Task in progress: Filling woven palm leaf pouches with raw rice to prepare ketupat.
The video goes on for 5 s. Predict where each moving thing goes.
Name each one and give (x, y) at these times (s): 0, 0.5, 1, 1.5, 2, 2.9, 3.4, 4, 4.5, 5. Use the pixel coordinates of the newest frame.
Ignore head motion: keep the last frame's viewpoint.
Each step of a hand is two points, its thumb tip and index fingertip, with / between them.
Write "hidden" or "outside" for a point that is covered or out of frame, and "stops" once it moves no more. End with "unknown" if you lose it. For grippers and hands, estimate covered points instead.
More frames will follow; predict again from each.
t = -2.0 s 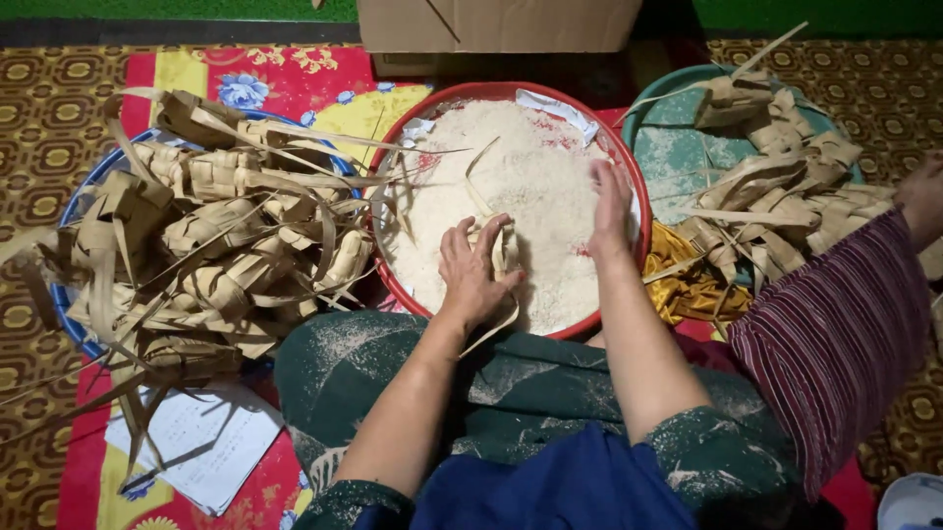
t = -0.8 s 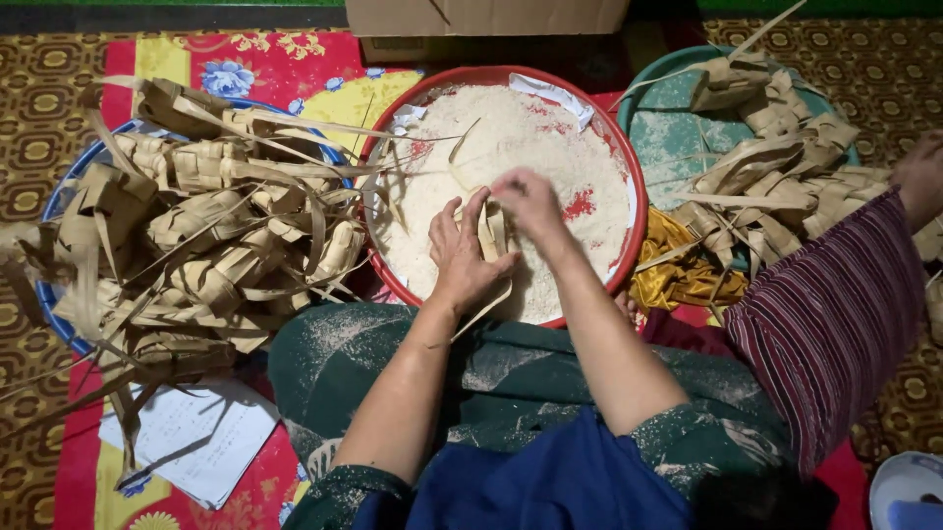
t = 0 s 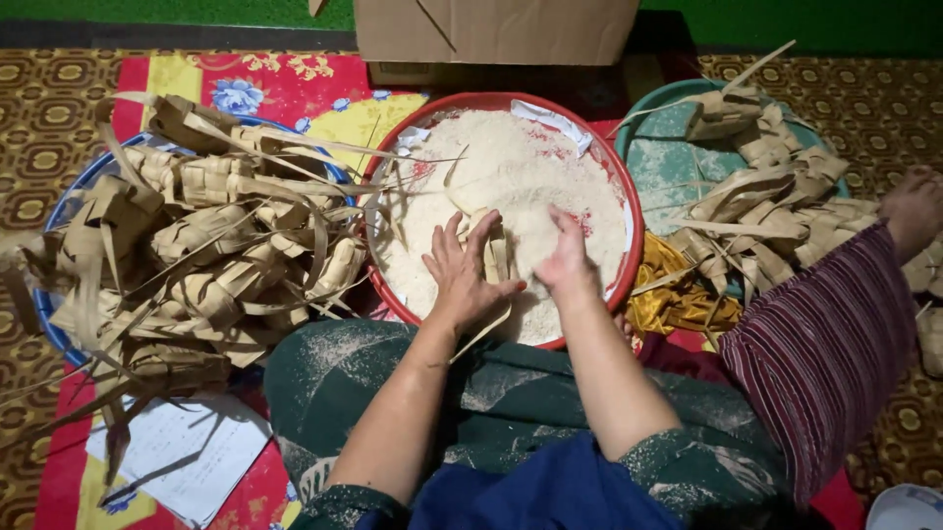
right hand: (552, 206)/(535, 206) (554, 164)/(531, 169) (561, 213)/(541, 212) (547, 172)/(532, 173) (559, 216)/(541, 215) (539, 221)/(523, 221) (504, 216)/(498, 216) (498, 241)/(498, 244) (503, 230)/(506, 244) (509, 226)/(497, 240)

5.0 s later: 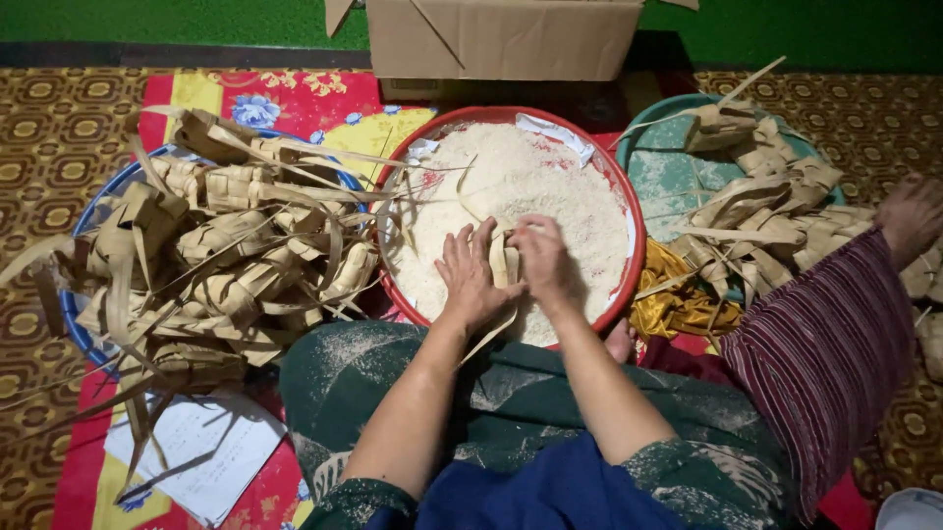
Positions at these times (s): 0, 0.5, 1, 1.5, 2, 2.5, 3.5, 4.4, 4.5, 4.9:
right hand: (516, 233)/(505, 247) (561, 225)/(547, 240) (574, 170)/(552, 176) (557, 231)/(543, 234) (554, 182)/(536, 187) (552, 227)/(538, 227) (486, 242)/(489, 222) (489, 244)/(488, 224) (486, 244)/(489, 222) (485, 251)/(491, 216)

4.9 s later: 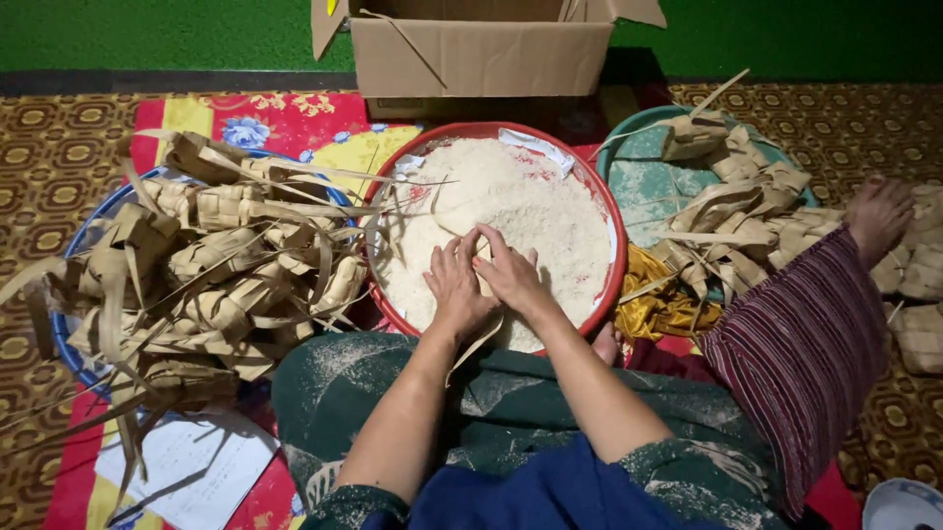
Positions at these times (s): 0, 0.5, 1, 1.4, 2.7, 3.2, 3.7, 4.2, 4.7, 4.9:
woven palm leaf pouch: (483, 265) (487, 268) (486, 267) (488, 270) (485, 265) (469, 254) (465, 248) (505, 254) (486, 248) (492, 247)
left hand: (501, 302)/(474, 231) (512, 297)/(474, 230) (513, 299)/(472, 231) (516, 299)/(475, 232) (501, 290)/(468, 232) (483, 316)/(449, 237) (503, 288)/(443, 222) (502, 274)/(448, 215) (534, 287)/(448, 212) (530, 283)/(477, 204)
right hand: (474, 262)/(479, 227) (515, 245)/(515, 218) (512, 246)/(514, 241) (543, 209)/(534, 206) (480, 264)/(486, 257) (460, 259)/(472, 263) (464, 248)/(471, 242) (533, 227)/(532, 229) (508, 231)/(493, 245) (504, 236)/(485, 251)

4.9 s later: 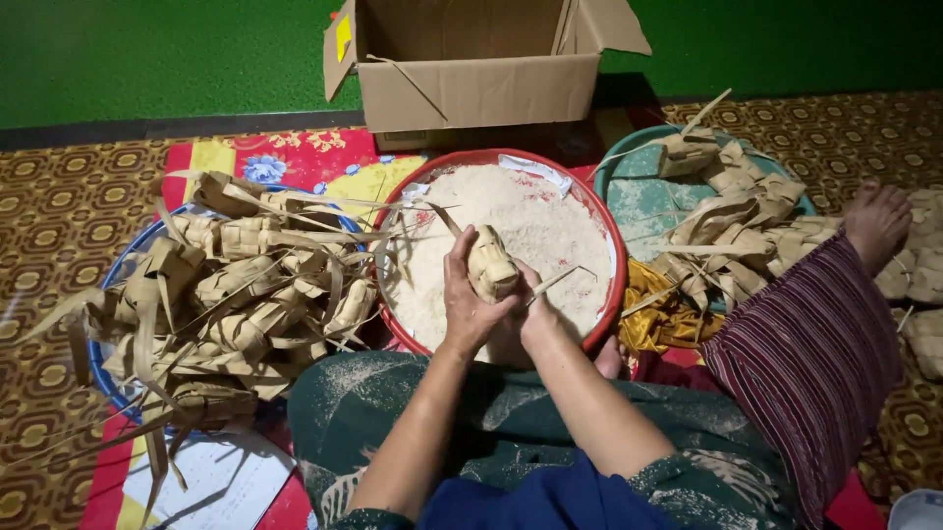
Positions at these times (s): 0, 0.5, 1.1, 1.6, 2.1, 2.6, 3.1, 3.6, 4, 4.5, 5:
woven palm leaf pouch: (491, 264) (500, 253) (494, 263) (474, 267) (490, 275) (496, 278) (489, 281) (316, 190) (218, 223) (195, 218) (190, 202)
left hand: (526, 296)/(473, 224) (533, 281)/(484, 217) (507, 275)/(475, 233) (489, 298)/(460, 240) (464, 275)/(444, 229) (495, 283)/(480, 240) (488, 268)/(492, 249) (280, 159)/(283, 151) (216, 226)/(216, 204) (241, 225)/(234, 221) (435, 246)/(411, 225)
right hand: (503, 253)/(487, 268) (521, 248)/(504, 253) (513, 239)/(513, 229) (475, 276)/(473, 268) (511, 280)/(504, 247) (498, 282)/(491, 255) (491, 272)/(484, 256) (558, 289)/(553, 272) (557, 304)/(551, 290) (572, 306)/(564, 293) (680, 198)/(690, 189)

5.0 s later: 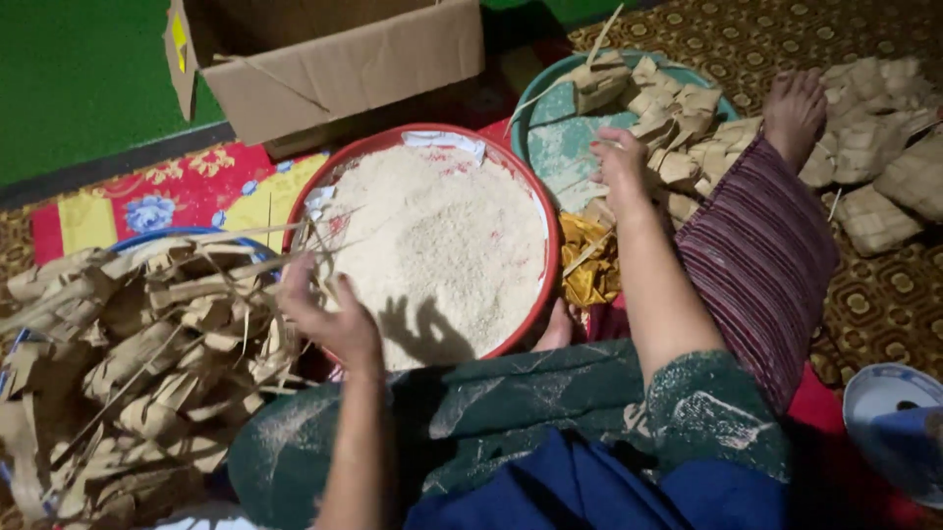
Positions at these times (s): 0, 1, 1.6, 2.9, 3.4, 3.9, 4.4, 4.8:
woven palm leaf pouch: (601, 85) (601, 85) (612, 95) (395, 277) (401, 292) (391, 276) (400, 284) (406, 288)
left hand: (340, 268)/(303, 253) (390, 279)/(386, 259) (398, 264)/(392, 253) (430, 311)/(342, 265) (439, 321)/(372, 271) (424, 312)/(371, 277) (421, 318)/(372, 270) (436, 321)/(376, 267)
right hand: (594, 143)/(603, 131) (557, 103)/(562, 92) (565, 86)/(561, 82) (467, 222)/(419, 202) (391, 231)/(393, 242) (392, 280)/(404, 234) (407, 283)/(388, 260) (412, 278)/(401, 251)

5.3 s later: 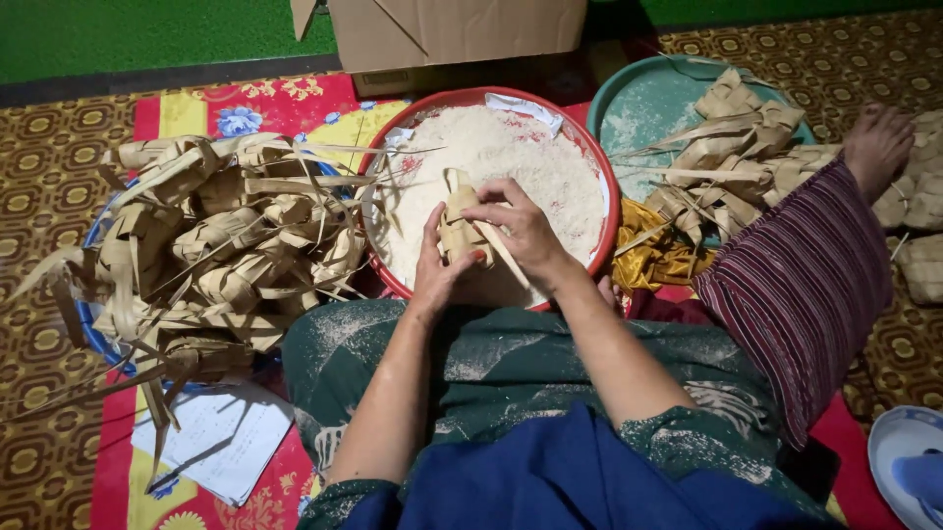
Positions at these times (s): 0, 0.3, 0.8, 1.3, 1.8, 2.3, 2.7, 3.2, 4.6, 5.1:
woven palm leaf pouch: (461, 225) (465, 225) (455, 226) (454, 228) (474, 227) (473, 220) (469, 222) (466, 218) (390, 220) (373, 217)
left hand: (484, 255)/(438, 202) (482, 247)/(440, 203) (476, 237)/(441, 202) (481, 244)/(443, 201) (498, 248)/(479, 191) (500, 242)/(480, 185) (493, 239)/(475, 187) (490, 236)/(470, 188) (403, 222)/(356, 186) (392, 226)/(341, 190)
right hand: (472, 224)/(461, 214) (476, 227)/(469, 224) (486, 255)/(465, 258) (464, 219)/(446, 196) (486, 197)/(478, 192) (539, 226)/(551, 218) (536, 214)/(529, 214) (512, 149)/(496, 150) (472, 253)/(468, 237) (413, 306)/(414, 289)

